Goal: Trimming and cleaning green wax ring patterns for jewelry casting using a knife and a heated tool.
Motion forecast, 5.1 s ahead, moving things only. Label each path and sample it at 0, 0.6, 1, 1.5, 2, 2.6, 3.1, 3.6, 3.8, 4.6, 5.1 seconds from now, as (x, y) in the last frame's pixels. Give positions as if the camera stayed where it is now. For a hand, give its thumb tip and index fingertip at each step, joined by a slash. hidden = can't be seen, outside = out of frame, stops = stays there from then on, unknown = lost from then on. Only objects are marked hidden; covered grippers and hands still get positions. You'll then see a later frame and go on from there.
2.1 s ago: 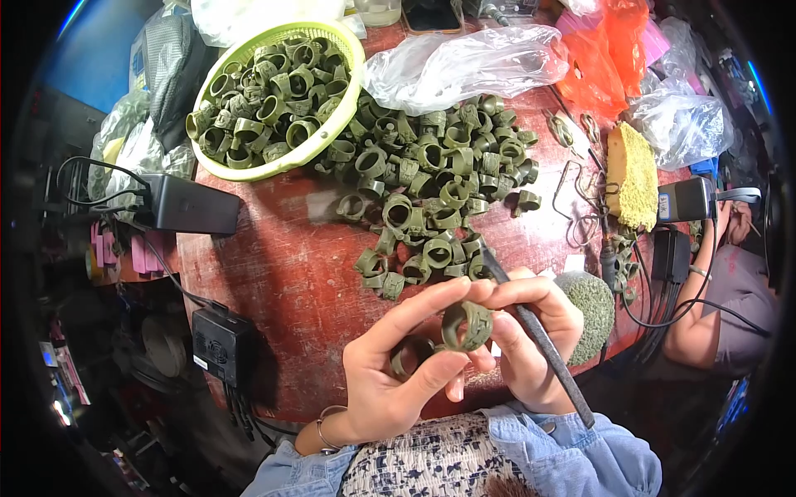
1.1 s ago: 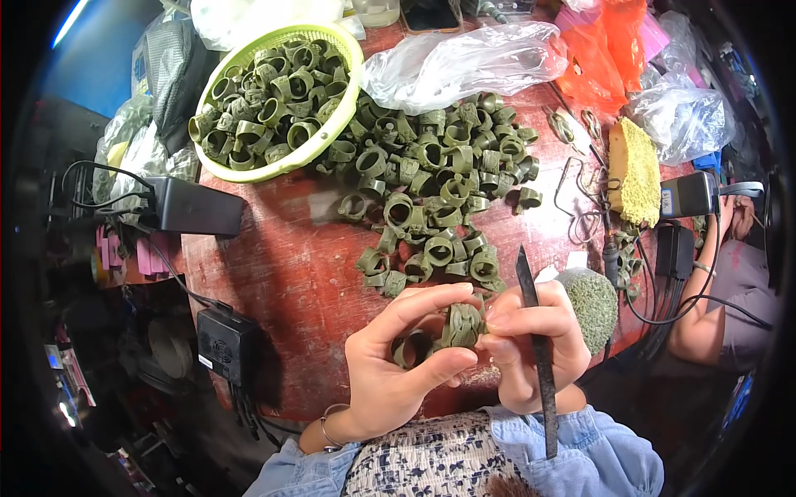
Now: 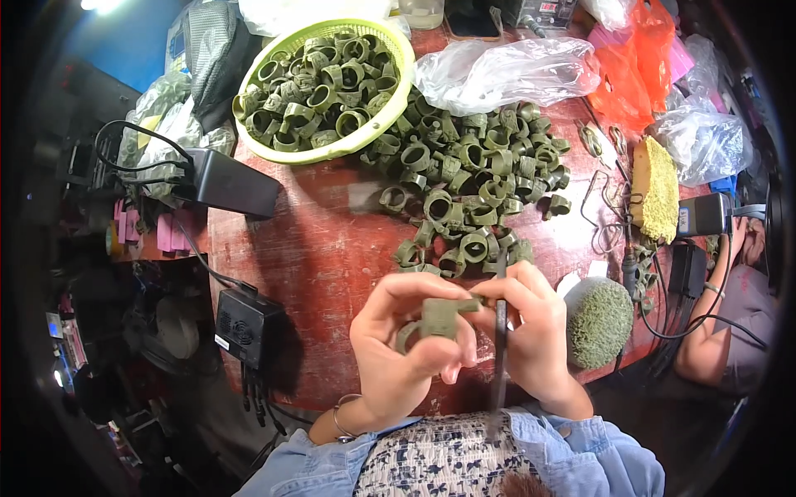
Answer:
flat metal carving knife: (500, 342) (575, 334) (587, 334) (594, 367) (597, 361) (566, 340) (569, 336) (585, 337) (532, 332) (587, 332) (612, 331)
bunch of green wax rings: (409, 338) (447, 323) (445, 326) (426, 329) (442, 330) (435, 327) (440, 332) (416, 318) (420, 316) (457, 344) (447, 346)
green wax ring: hidden (514, 323) (495, 319) (477, 315) (492, 325) (503, 316) (503, 316) (451, 296) (449, 297) hidden hidden
green wax ring: hidden hidden hidden hidden hidden hidden hidden hidden hidden (521, 308) (502, 322)
left hand: (449, 354)/(443, 285) (499, 342)/(495, 286) (483, 341)/(493, 313) (476, 342)/(469, 322) (499, 348)/(487, 286) (507, 349)/(482, 280) (507, 351)/(487, 289) (475, 326)/(454, 265) (438, 314)/(442, 254) (507, 340)/(506, 290) (506, 346)/(490, 288)
right hand: (481, 303)/(492, 287) (520, 332)/(527, 331) (556, 311)/(558, 263) (544, 365)/(536, 337) (547, 365)/(542, 331) (506, 319)/(528, 302) (513, 321)/(537, 306) (540, 301)/(556, 282) (509, 282)/(525, 269) (520, 317)/(530, 324) (586, 316)/(565, 282)

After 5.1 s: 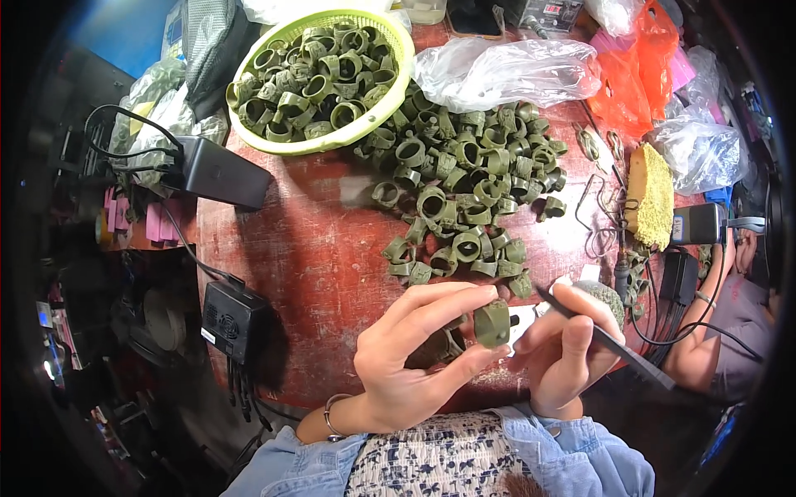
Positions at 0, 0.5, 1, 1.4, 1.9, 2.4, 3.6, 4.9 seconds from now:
flat metal carving knife: (603, 337) (604, 330) (604, 341) (607, 367) (623, 320) (628, 309) (551, 404) (551, 399)
corded heated wax pen: (621, 261) (621, 261) (621, 261) (621, 261) (620, 265) (633, 270) (542, 368) (537, 365)
bunch of green wax rings: (435, 348) (433, 344) (434, 341) (445, 343) (467, 349) (471, 362) (471, 351) (469, 354)
green wax ring: (493, 324) (486, 325) (480, 327) (487, 326) (499, 346) (500, 359) (513, 326) (510, 326)
left hand: (495, 348)/(481, 290) (490, 350)/(481, 287) (478, 351)/(481, 294) (488, 350)/(489, 293) (503, 363)/(486, 311) (510, 371)/(489, 349) (515, 347)/(505, 325) (507, 347)/(502, 331)
right hand: (577, 320)/(557, 286) (581, 330)/(548, 318) (558, 347)/(532, 342) (576, 352)/(558, 330) (639, 274)/(644, 264) (626, 290)/(640, 281) (514, 385)/(555, 379) (510, 378)/(550, 376)

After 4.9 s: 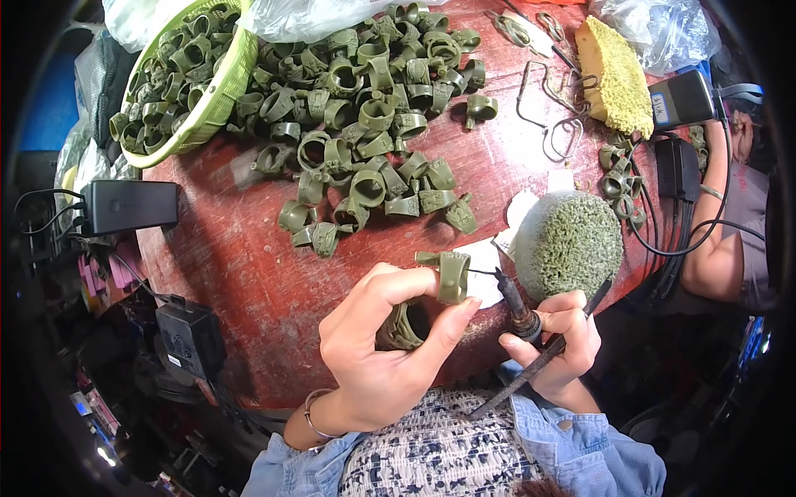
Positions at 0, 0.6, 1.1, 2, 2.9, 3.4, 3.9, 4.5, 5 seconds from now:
flat metal carving knife: (547, 354) (546, 355) (546, 353) (547, 352) (605, 340) (610, 196) (476, 266) (508, 366) (514, 316)
corded heated wax pen: (521, 313) (521, 313) (522, 309) (521, 311) (618, 246) (593, 130) (601, 165) stops
bunch of green wax rings: (403, 326) (399, 325) (401, 323) (399, 323) (381, 319) (364, 318) (342, 321) (338, 329) (332, 329)
green wax ring: (453, 277) (451, 275) (452, 274) (449, 273) (428, 274) (407, 258) (321, 256) (314, 274) (305, 284)
green wax ring: (460, 216) (460, 216) (460, 216) (460, 216) (460, 216) (460, 216) (442, 246) (414, 289) (423, 286)
left hand: (458, 306)/(439, 287) (463, 298)/(441, 281) (459, 302)/(438, 285) (460, 297)/(438, 280) (443, 301)/(422, 285) (402, 290)/(413, 268) (354, 287)/(376, 224) (415, 330)/(385, 250) (423, 324)/(378, 250)
right hand: (490, 336)/(540, 324) (491, 337)/(541, 323) (492, 336)/(539, 321) (491, 335)/(541, 322) (581, 278)/(618, 266) (604, 158)/(618, 149) (443, 247)/(461, 236) (431, 311)/(434, 279) (433, 287)/(432, 243)

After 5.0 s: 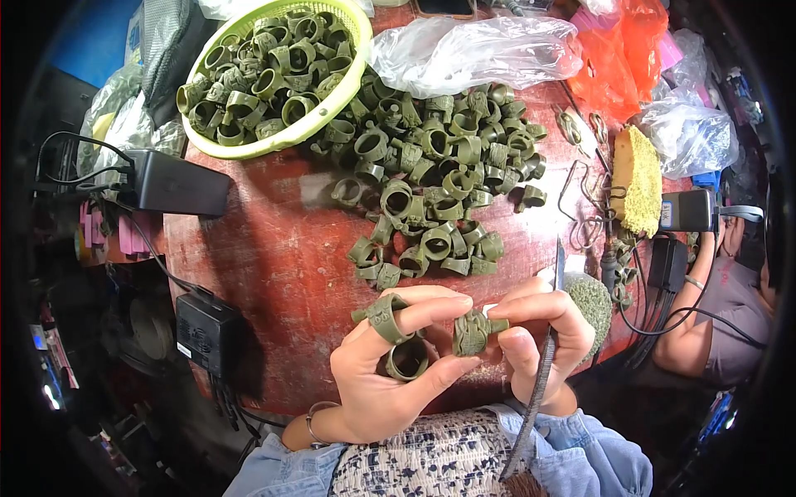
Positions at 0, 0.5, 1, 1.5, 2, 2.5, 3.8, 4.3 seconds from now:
flat metal carving knife: (545, 363) (536, 375) (575, 360) (582, 360) (584, 360) (541, 311) (523, 380) (551, 364)
bunch of green wax rings: (405, 359) (403, 348) (402, 357) (408, 361) (412, 354) (389, 337) (420, 362) (423, 373)
green wax ring: (387, 319) (394, 304) (390, 315) (401, 322) (405, 314) (376, 290) (404, 325) (407, 344)
green wax ring: (471, 333) (449, 327) (454, 333) (459, 339) (461, 340) (418, 325) hidden hidden
green wax ring: hidden hidden hidden hidden hidden hidden (484, 342) (495, 358)
left hand: (476, 362)/(460, 305) (461, 353)/(448, 285) (466, 360)/(450, 286) (469, 363)/(458, 296) (475, 365)/(470, 303) (411, 350)/(431, 282) (481, 371)/(470, 315) (492, 391)/(479, 330)
right hand: (492, 337)/(498, 306) (492, 367)/(499, 317) (522, 354)/(511, 338) (521, 363)/(527, 336) (528, 358)/(529, 336) (504, 289)/(515, 266) (470, 363)/(490, 341) (512, 366)/(507, 337)

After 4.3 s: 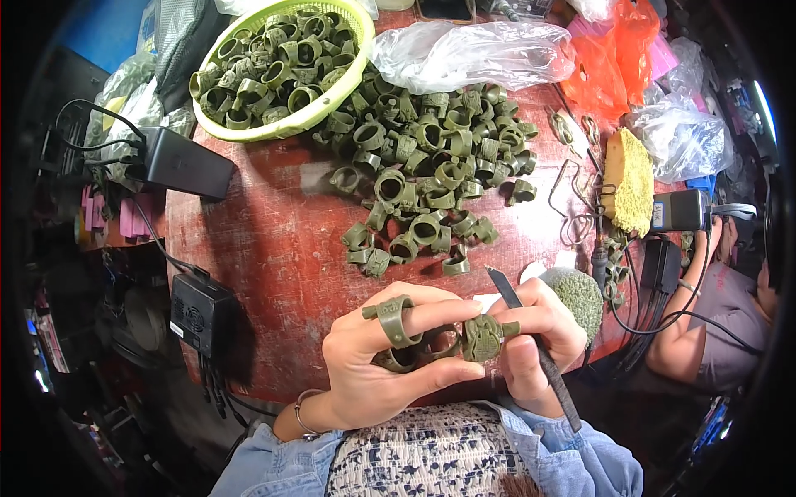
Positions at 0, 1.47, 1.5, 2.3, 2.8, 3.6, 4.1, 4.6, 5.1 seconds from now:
flat metal carving knife: (539, 345) (573, 349) (572, 347) (487, 343) (560, 328) (549, 339) (545, 343) (515, 314) (489, 312)
bunch of green wax rings: (410, 352) (403, 329) (402, 328) (407, 332) (431, 336) (419, 326) (416, 326) (411, 342) (410, 328)
green wax ring: (396, 322) (389, 298) (389, 298) (397, 274) (417, 317) (404, 290) (400, 293) (384, 278) (373, 275)
green wax ring: (483, 338) (461, 316) (460, 314) (438, 322) hidden hidden hidden hidden hidden
green wax ring: (456, 263) (456, 263) (456, 263) (463, 266) (485, 308) (488, 307) (481, 307) (437, 280) (391, 267)
green wax ring: (484, 231) (484, 231) (484, 231) (484, 231) (484, 231) (484, 231) (484, 231) (484, 231) (479, 261)
left hand: (480, 373)/(467, 309) (458, 338)/(455, 283) (458, 339)/(454, 283) (421, 319)/(436, 295) (480, 328)/(476, 277) (477, 339)/(465, 274) (476, 334)/(459, 281) (433, 310)/(447, 285) (441, 298)/(444, 273)
right hand: (499, 346)/(495, 318) (534, 345)/(501, 321) (538, 342)/(505, 317) (463, 292)/(469, 277) (505, 305)/(496, 313) (494, 312)/(505, 294) (486, 320)/(507, 305) (504, 252)/(507, 220) (489, 268)/(488, 237)

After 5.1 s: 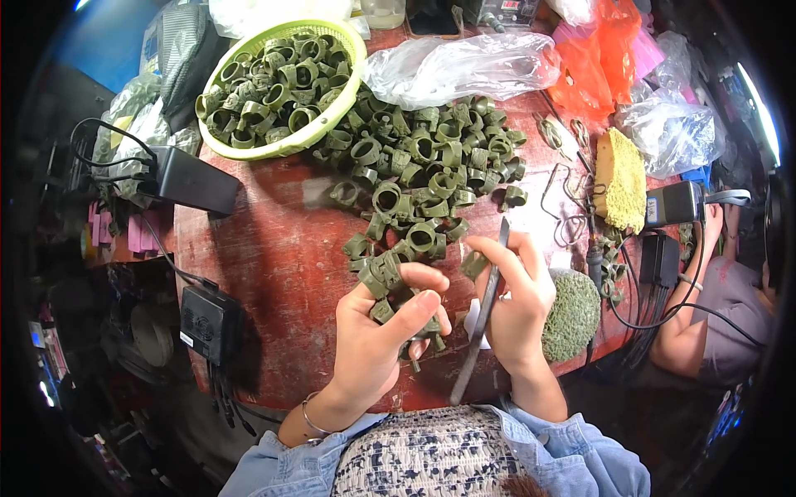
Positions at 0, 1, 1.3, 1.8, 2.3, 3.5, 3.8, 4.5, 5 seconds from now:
flat metal carving knife: (485, 313) (568, 341) (566, 347) (567, 358) (563, 356) (620, 357) (581, 392) (540, 398) (542, 396)
corded heated wax pen: (593, 252) (593, 252) (593, 252) (593, 252) (593, 252) (636, 272) (579, 345) (534, 354) (528, 353)
bunch of green wax rings: (408, 328) (400, 317) (400, 320) (405, 319) (406, 318) (438, 338) (446, 341) stops
green wax ring: (372, 280) (379, 284) (373, 288) (377, 289) (381, 286) (428, 303) stops
green wax ring: (387, 270) (394, 276) (387, 275) (394, 276) (396, 274) (442, 293) (454, 298) stops
green wax ring: (474, 265) (445, 303) (447, 307) (451, 308) (449, 308) (475, 324) (485, 330) (489, 325) (486, 323)
left hand: (436, 298)/(438, 276) (440, 321)/(444, 272) (461, 333)/(446, 280) (467, 335)/(444, 284) (465, 330)/(448, 283) (483, 342)/(470, 302) (488, 348)/(479, 308) (493, 346)/(482, 305) (489, 342)/(475, 301)
right hand: (484, 271)/(481, 242) (483, 335)/(479, 313) (476, 333)/(476, 313) (470, 330)/(478, 309) (485, 331)/(492, 306) (624, 298)/(637, 281) (568, 364)/(594, 356) (511, 374)/(548, 363) (507, 375)/(546, 360)

